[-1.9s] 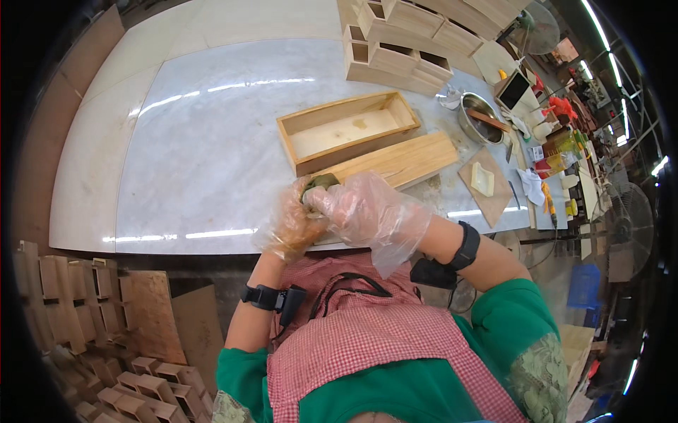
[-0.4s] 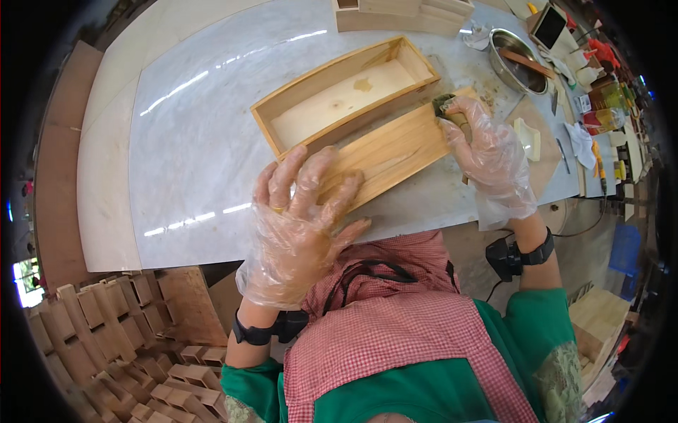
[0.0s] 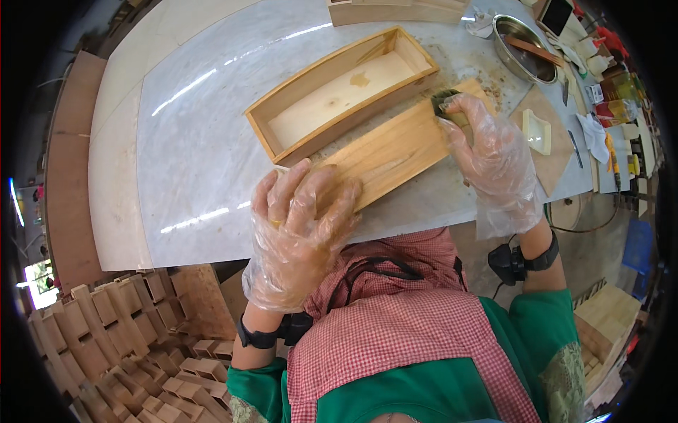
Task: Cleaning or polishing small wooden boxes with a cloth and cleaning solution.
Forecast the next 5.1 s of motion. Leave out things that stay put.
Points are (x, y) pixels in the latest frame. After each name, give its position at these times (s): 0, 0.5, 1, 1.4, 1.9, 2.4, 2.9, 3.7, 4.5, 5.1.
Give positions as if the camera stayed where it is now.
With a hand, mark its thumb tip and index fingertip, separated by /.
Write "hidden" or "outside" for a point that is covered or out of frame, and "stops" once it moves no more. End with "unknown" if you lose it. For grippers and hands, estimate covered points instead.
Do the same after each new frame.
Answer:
long open wooden box: (381, 159) (411, 191) (420, 213) (427, 219) (418, 201) (376, 166) (385, 165) (436, 76) (444, 78) (458, 85)
dark green wadded cloth: (449, 107) (493, 185) (479, 234) (481, 247) (471, 230) (482, 224) (537, 219) (504, 24) (506, 9) outside
left hand: (343, 224)/(356, 187) (339, 249)/(327, 212) (341, 262)/(356, 266) (353, 276)/(361, 279) (336, 248)/(353, 239) (311, 243)/(309, 218) (325, 242)/(302, 173) (460, 97)/(409, 12) (464, 99)/(413, 20) (472, 102)/(418, 21)
right hand: (454, 127)/(455, 108) (479, 200)/(491, 184) (467, 238)/(474, 223) (465, 240)/(472, 222) (462, 228)/(468, 210) (474, 234)/(483, 218) (519, 241)/(545, 215) (502, 58)/(494, 17) (499, 25)/(497, 9) outside

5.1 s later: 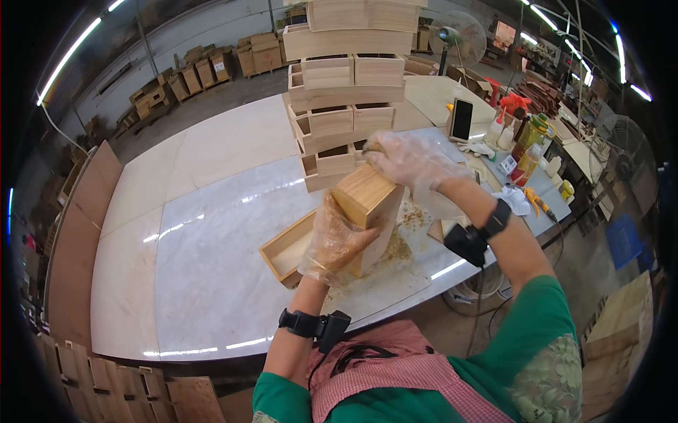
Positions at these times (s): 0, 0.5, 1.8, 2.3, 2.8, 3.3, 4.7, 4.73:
long open wooden box: (372, 219) (367, 209) (342, 274) (336, 283) (337, 282) (362, 267) stops
dark green wadded cloth: (369, 149) (428, 230) hidden hidden hidden (297, 271) (325, 301) (316, 303)
left hand: (380, 225)/(348, 190) (376, 216)/(343, 184) (291, 289)/(294, 282) (283, 283)/(298, 278) (283, 286)/(296, 279) (291, 281)/(304, 276) stops
right hand: (372, 161)/(376, 148) (422, 236)/(423, 227) (340, 284)/(335, 283) (361, 246)/(367, 241) (359, 250)/(361, 242) (308, 274)/(310, 266) (332, 312)/(329, 300) (320, 314)/(316, 302)

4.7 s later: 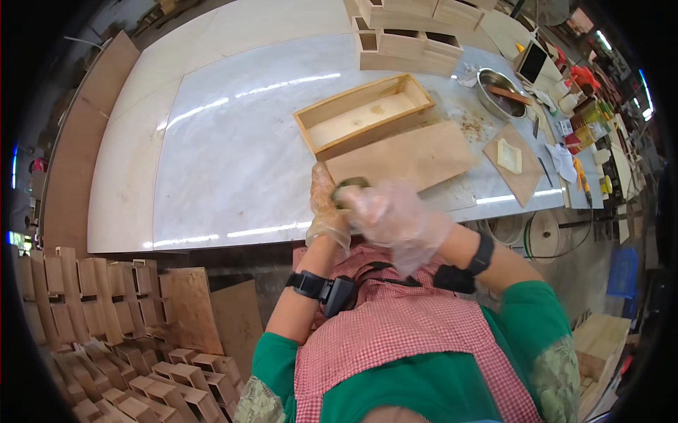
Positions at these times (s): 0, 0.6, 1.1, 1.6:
long open wooden box: (400, 164) (384, 186) (384, 185) (405, 189)
dark green wadded cloth: (349, 190) (451, 165) (463, 164) (473, 146)
left hand: (318, 167)/(329, 162) (305, 176)/(319, 173) (303, 177)/(318, 173) (321, 177)/(332, 167)
right hand: (351, 205)/(350, 190) (447, 173)/(453, 163) (460, 170)/(466, 161) (474, 176)/(480, 150)

